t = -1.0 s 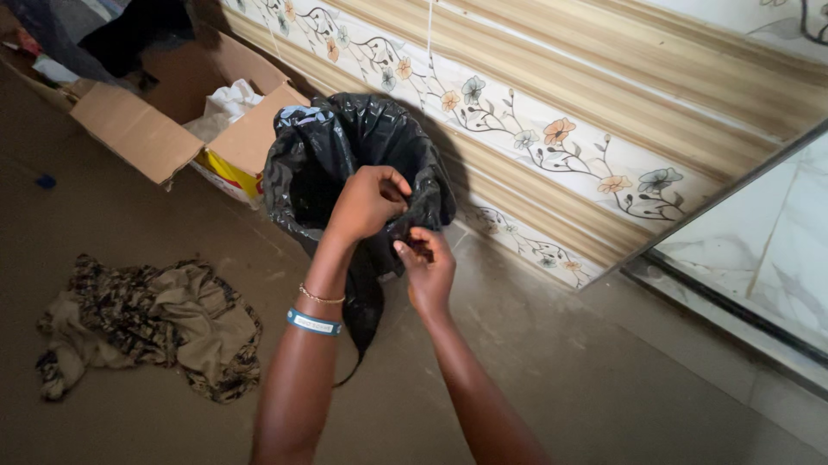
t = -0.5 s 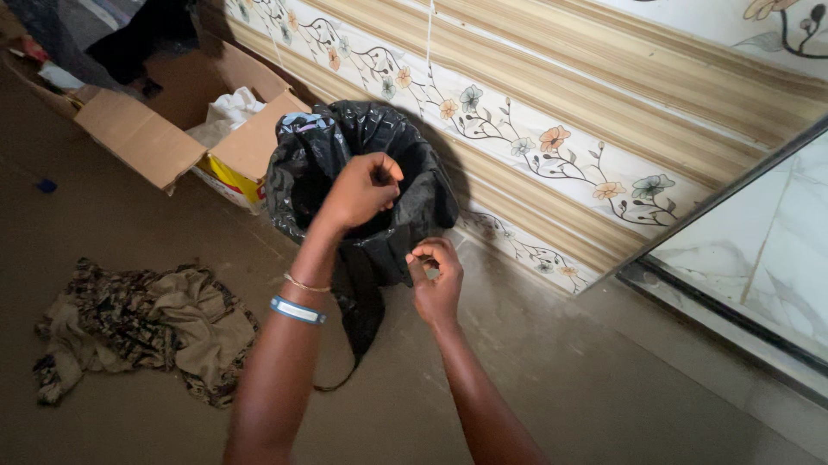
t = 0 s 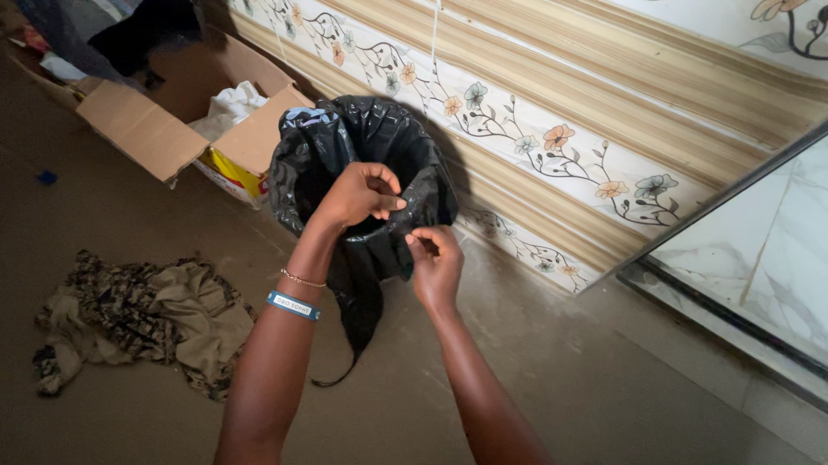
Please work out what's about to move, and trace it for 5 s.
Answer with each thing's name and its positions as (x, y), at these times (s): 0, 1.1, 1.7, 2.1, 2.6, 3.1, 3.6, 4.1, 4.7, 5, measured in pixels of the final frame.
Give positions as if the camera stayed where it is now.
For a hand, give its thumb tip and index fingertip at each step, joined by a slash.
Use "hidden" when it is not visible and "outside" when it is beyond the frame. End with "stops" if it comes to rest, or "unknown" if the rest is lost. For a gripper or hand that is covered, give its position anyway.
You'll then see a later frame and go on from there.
left hand: (403, 204)/(395, 193) (397, 213)/(406, 209) (400, 215)/(395, 206) (390, 192)/(387, 186) (391, 208)/(401, 206) (391, 221)/(401, 217) (390, 204)/(390, 199) (395, 212)/(395, 208) (386, 201)/(388, 200) (391, 207)/(397, 205)
right hand: (408, 235)/(414, 235) (408, 246)/(417, 244) (406, 248)/(421, 237) (407, 245)/(419, 244) (412, 244)/(417, 242) (401, 238)/(405, 233) (409, 241)/(414, 238) (407, 237)/(408, 233) (429, 245)/(429, 240) (416, 244)/(424, 237)

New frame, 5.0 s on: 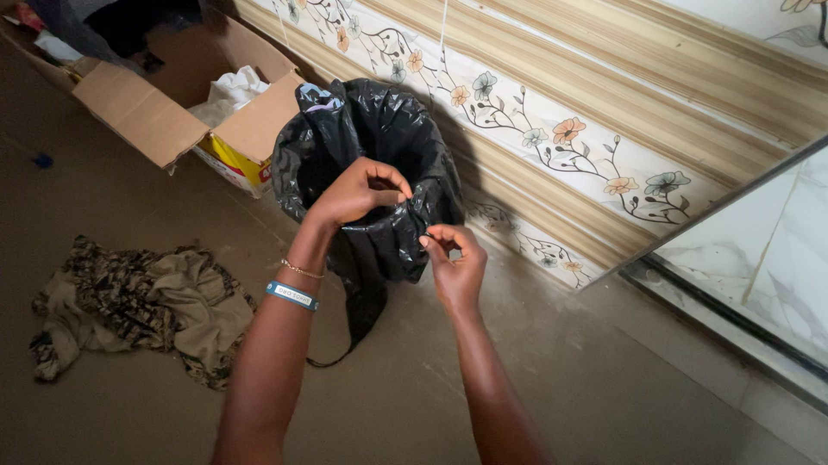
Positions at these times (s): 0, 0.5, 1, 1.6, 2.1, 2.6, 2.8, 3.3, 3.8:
left hand: (399, 200)/(405, 197) (402, 199)/(406, 199) (406, 197)/(406, 190) (407, 207)/(404, 194) stops
right hand: (424, 238)/(432, 231) (427, 241)/(429, 237) (434, 226)/(429, 227) (433, 192)/(438, 215) (437, 181)/(436, 198) (410, 223)/(419, 216) (410, 224)/(417, 220) (406, 232)/(416, 229) (395, 245)/(405, 245)

